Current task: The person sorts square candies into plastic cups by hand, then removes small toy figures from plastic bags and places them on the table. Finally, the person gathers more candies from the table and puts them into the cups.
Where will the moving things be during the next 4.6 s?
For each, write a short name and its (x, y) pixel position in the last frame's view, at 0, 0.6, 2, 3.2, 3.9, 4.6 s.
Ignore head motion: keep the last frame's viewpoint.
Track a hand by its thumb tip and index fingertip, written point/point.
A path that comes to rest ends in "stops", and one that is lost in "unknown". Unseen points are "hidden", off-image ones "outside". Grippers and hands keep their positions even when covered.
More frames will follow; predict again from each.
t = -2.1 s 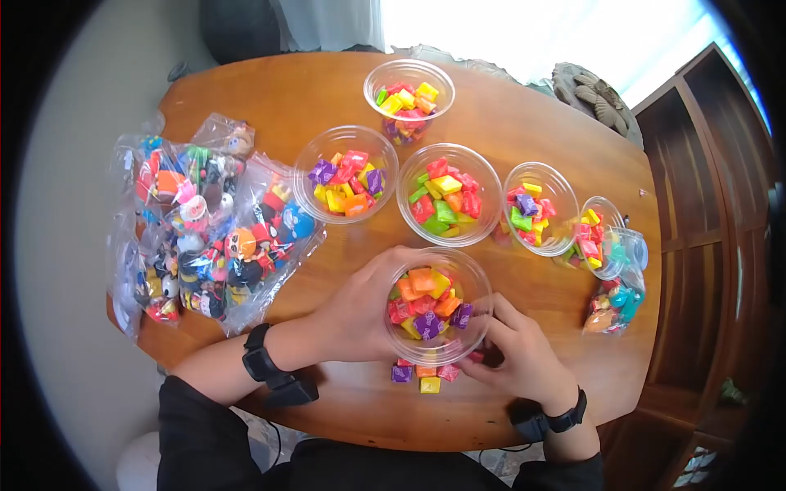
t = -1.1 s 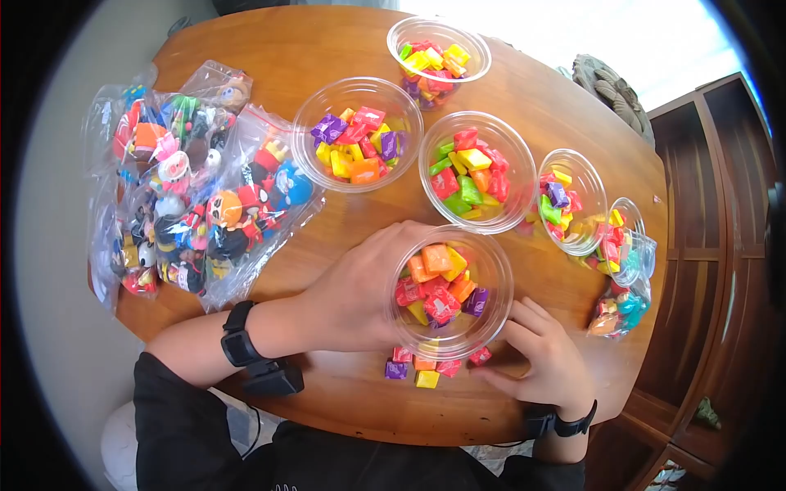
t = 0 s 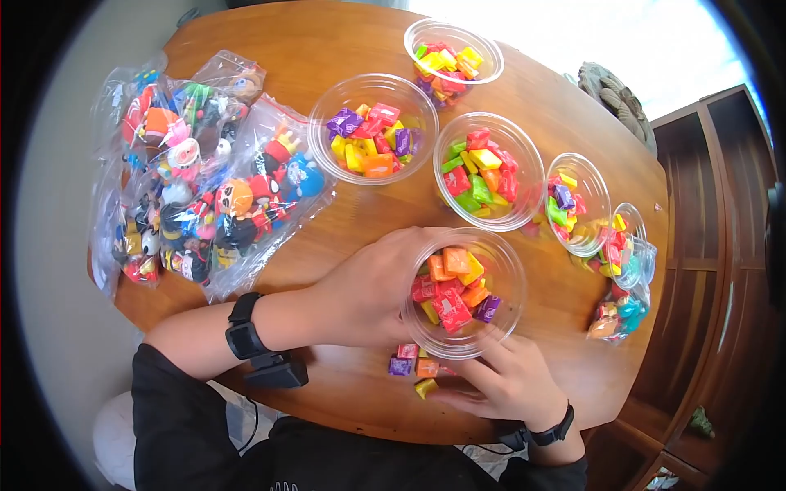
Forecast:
yellow square candy: hidden (420, 352) (420, 352) hidden (450, 367) (489, 301)
right hand: (438, 389)/(440, 358) (455, 381)/(449, 350) (424, 394)/(413, 358) (462, 349)/(457, 327) (464, 376)/(463, 364) (433, 421)/(429, 397)

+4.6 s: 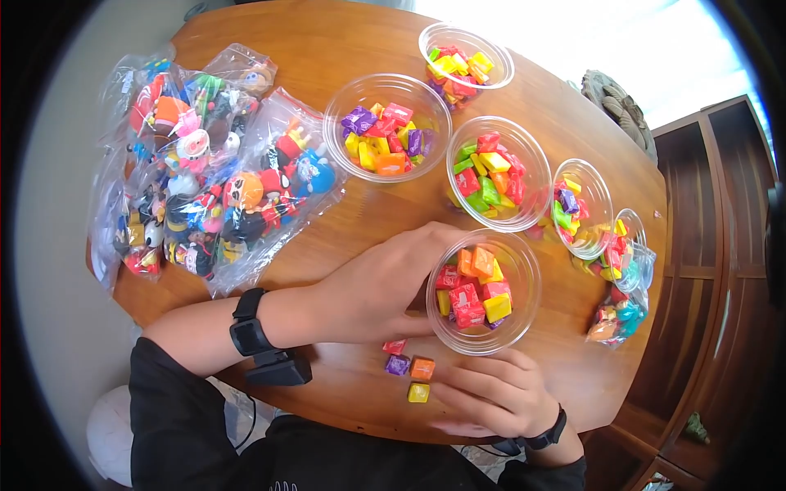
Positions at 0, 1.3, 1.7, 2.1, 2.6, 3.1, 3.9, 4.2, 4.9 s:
orange square candy: (422, 369) hidden hidden hidden hidden (429, 369) (509, 299) stops
purple square candy: (397, 365) hidden hidden hidden (410, 377) (408, 374) (402, 379) (406, 377) (501, 323)
red square candy: (394, 346) hidden hidden hidden (402, 367) stops
left hand: (455, 322)/(486, 236) (450, 350)/(465, 212) (390, 427)/(401, 377) (422, 372)/(456, 394) (407, 337)/(461, 344) (410, 333)/(460, 341) (406, 336)/(453, 338) (414, 334)/(456, 332) (422, 342)/(468, 344)
right hand: (437, 420)/(435, 395) (397, 365)/(403, 363) (414, 380)/(447, 392) (399, 417)/(409, 414) (427, 378)/(423, 365) (441, 389)/(427, 383) (422, 381)/(412, 366) (433, 380)/(412, 360) (486, 341)/(496, 323)

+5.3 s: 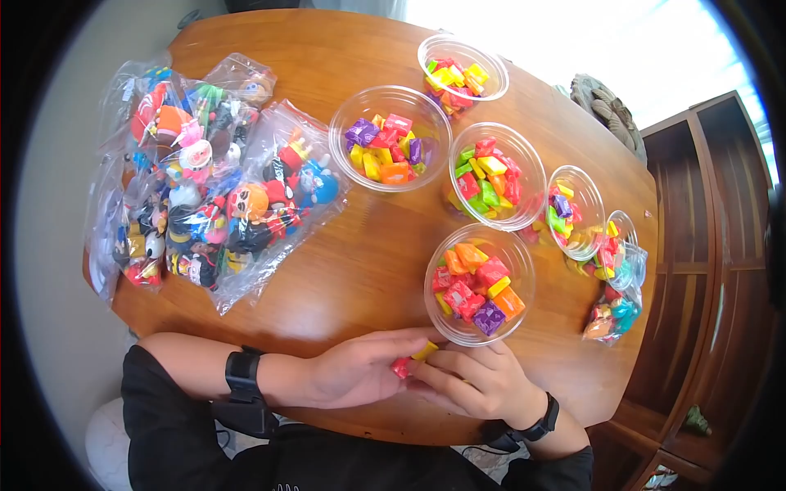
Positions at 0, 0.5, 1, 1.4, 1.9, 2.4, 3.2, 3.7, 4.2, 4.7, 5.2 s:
clear plastic cup of candies: (479, 285) (479, 285) (479, 285) (479, 285) (479, 285) (479, 285) (479, 285) (479, 285) (479, 285) (471, 285) (472, 309)
red square candy: (402, 367) (403, 370) (402, 372) (402, 371) (404, 396) (505, 323) (500, 309) (500, 309) (500, 309) hidden hidden
yellow square candy: (468, 389) (468, 389) (468, 389) (468, 389) (468, 389) (468, 389) (469, 388) (458, 387) (497, 341) (464, 312) hidden
yellow square candy: (425, 351) (441, 342) (497, 399) (486, 323) (486, 323) (486, 323) (486, 323) (486, 323) (486, 323) hidden hidden
left hand: (412, 339)/(456, 333) (419, 344)/(456, 338) (427, 339)/(471, 346) (425, 339)/(472, 348) (421, 347)/(464, 352) (438, 381)/(473, 369) (422, 364)/(448, 353) (420, 366)/(448, 352) (424, 370)/(450, 354) (422, 370)/(450, 358) (420, 364)/(443, 357)
right hand: (426, 383)/(415, 364) (434, 366)/(435, 346) (462, 399)/(471, 388) (490, 347)/(501, 334) (427, 397)/(407, 382) (498, 334)/(514, 327) (476, 407)/(468, 378) (457, 390)/(455, 372) (504, 353)/(522, 350) (431, 327)/(506, 246) (434, 330)/(497, 271)

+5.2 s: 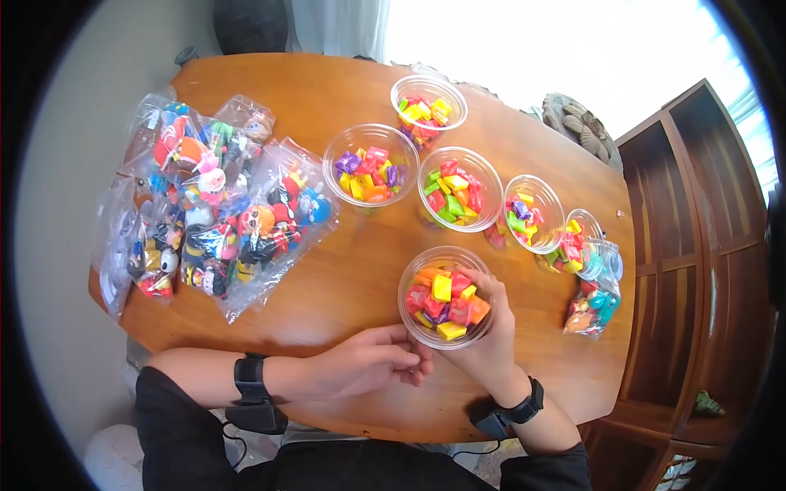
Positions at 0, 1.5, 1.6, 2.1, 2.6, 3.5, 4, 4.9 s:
clear plastic cup of candies: (446, 298) (342, 82) (338, 55) (359, 85) (341, 92) stops
clear plastic cup: (426, 110) (426, 110) (426, 110) (426, 110) (428, 109) (525, 294) (469, 303) (454, 294)
bunch of colorful square candies: hidden hidden hidden hidden hidden (480, 225) (453, 271) (443, 253)
left hand: (408, 355)/(428, 349) (369, 122)/outside (368, 75)/outside (374, 106)/(331, 43) (407, 100)/(400, 73) (533, 244)/(495, 223) (416, 264)/(449, 255) (413, 252)/(455, 237)
right hand: (419, 326)/(466, 268) (429, 355)/(452, 299) (430, 357)/(451, 304) (431, 360)/(444, 314) (430, 355)/(442, 310) (546, 305)/(462, 305) (477, 316)/(481, 278) (434, 332)/(510, 280)

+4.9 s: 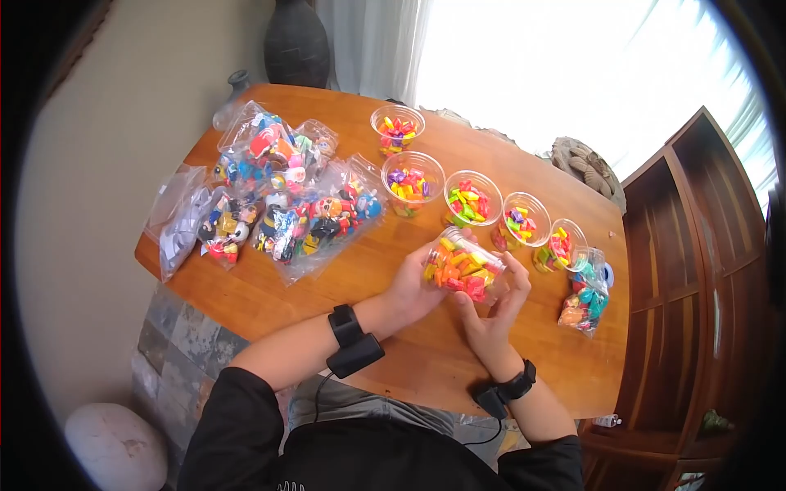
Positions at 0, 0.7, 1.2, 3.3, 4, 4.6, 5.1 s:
clear plastic cup: (467, 266) (483, 271) (500, 268) hidden (454, 243) (468, 268) (469, 273)
bunch of colorful square candies: (459, 268) (449, 265) (443, 263) (450, 258) stops
purple square candy: hidden hidden (468, 292) (468, 292) (468, 292) (507, 281) hidden
right hand: (452, 294)/(506, 254) (455, 305)/(520, 263) (485, 294)/(537, 256) unknown

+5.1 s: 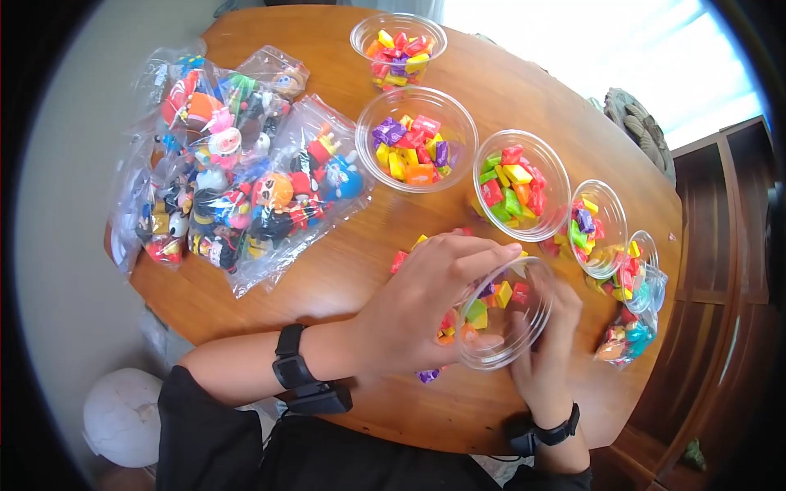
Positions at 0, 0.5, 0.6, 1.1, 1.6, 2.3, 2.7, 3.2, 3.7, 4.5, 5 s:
red square candy: (521, 293) (520, 304) (517, 311) (581, 342) hidden hidden hidden hidden hidden hidden hidden
green square candy: (476, 314) (476, 314) hidden hidden hidden hidden hidden (582, 362) (487, 320) stops
yellow square candy: (502, 295) (502, 295) (502, 295) (502, 295) (502, 295) (502, 295) (502, 295) (502, 295) (502, 295) (510, 315) (501, 333)
left hand: (492, 341)/(512, 252) (488, 317)/(502, 244) (486, 320)/(507, 253) (490, 323)/(520, 262) (484, 328)/(515, 253) (494, 334)/(494, 236) (492, 334)/(495, 235) (485, 329)/(512, 255) (489, 336)/(499, 242) (486, 333)/(499, 244) (477, 332)/(511, 256)
right hand: (523, 317)/(538, 284) (518, 314)/(531, 292) (515, 318)/(526, 297) (564, 345)/(588, 356) (526, 361)/(537, 363) (480, 354)/(479, 327) (490, 347)/(492, 316) (559, 353)/(573, 337) (517, 336)/(547, 301) (507, 330)/(515, 309) (524, 362)/(535, 351)

